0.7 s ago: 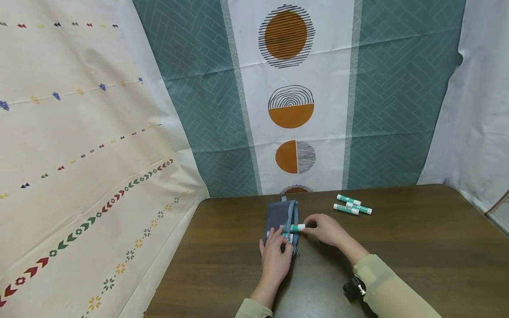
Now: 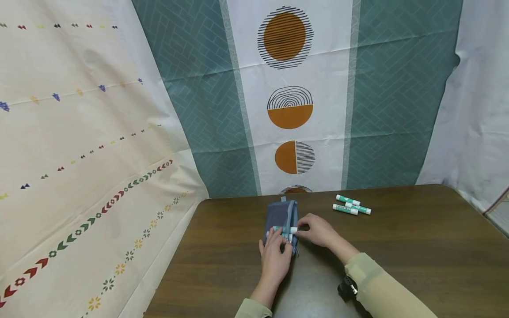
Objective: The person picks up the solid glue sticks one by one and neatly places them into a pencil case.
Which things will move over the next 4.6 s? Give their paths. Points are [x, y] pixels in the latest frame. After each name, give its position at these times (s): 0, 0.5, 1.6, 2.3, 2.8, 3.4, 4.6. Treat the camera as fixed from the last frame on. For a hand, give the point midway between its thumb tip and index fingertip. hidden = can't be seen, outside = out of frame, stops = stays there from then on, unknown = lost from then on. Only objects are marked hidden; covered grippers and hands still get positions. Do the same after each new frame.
right hand: [294, 232] [291, 231] [290, 231] [296, 229] [306, 224] [324, 222] [353, 217]

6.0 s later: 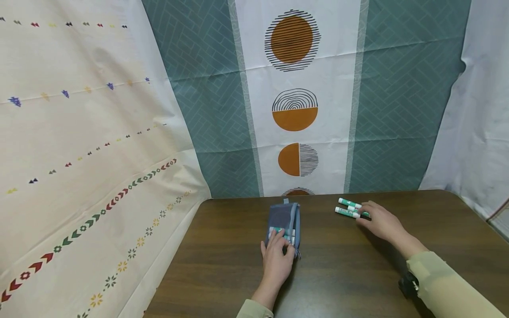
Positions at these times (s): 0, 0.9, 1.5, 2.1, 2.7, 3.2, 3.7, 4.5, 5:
green and white glue stick: [347, 213] [347, 212] [346, 212] [343, 212] [344, 214] [344, 214] [342, 213] [329, 213] [314, 218]
right hand: [356, 219] [355, 222] [356, 220] [353, 217] [353, 220] [354, 220] [351, 217] [336, 219] [322, 222]

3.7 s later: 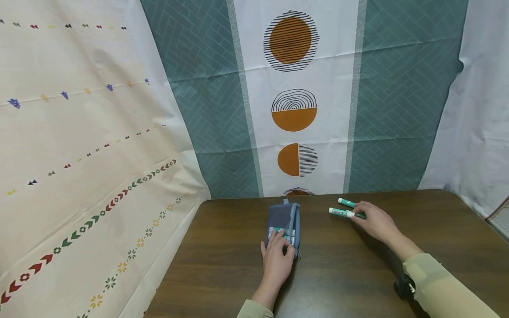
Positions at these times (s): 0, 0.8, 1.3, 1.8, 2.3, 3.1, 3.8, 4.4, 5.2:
green and white glue stick: [341, 213] [328, 213] [314, 218] [300, 224] [294, 225] [288, 226] [284, 226] stops
right hand: [351, 217] [336, 218] [322, 222] [308, 227] [302, 228] [296, 227] [293, 228] [292, 229] [298, 227]

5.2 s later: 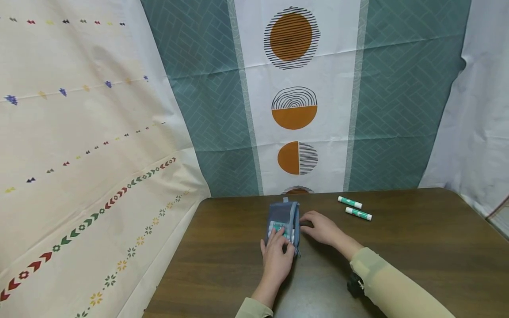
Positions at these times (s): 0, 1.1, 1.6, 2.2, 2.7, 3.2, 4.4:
right hand: [298, 226] [326, 215] [341, 212] [360, 212] [365, 214] [366, 216] [369, 220]

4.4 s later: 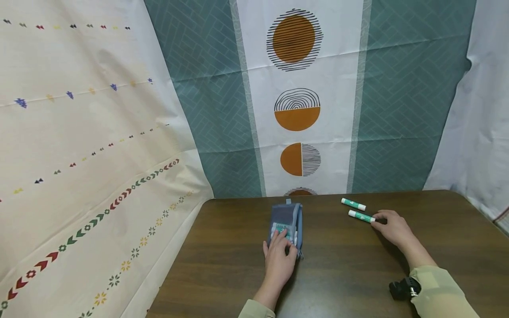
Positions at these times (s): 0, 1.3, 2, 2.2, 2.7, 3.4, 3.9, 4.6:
green and white glue stick: [362, 216] [361, 216] [354, 215] [348, 215] [327, 218] [310, 221] [302, 222] [293, 222]
right hand: [372, 222] [373, 221] [366, 219] [359, 218] [337, 222] [318, 225] [310, 225] [300, 223]

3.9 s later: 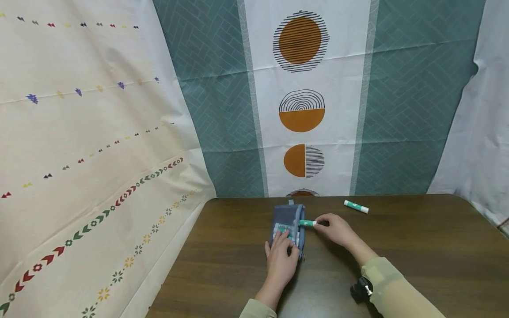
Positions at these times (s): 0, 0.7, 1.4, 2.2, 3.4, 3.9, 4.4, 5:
green and white glue stick: [305, 223] [296, 222] [291, 222] [287, 222] stops
right hand: [313, 226] [302, 224] [298, 224] [297, 225] [301, 226] [306, 226] [316, 226] [331, 221]

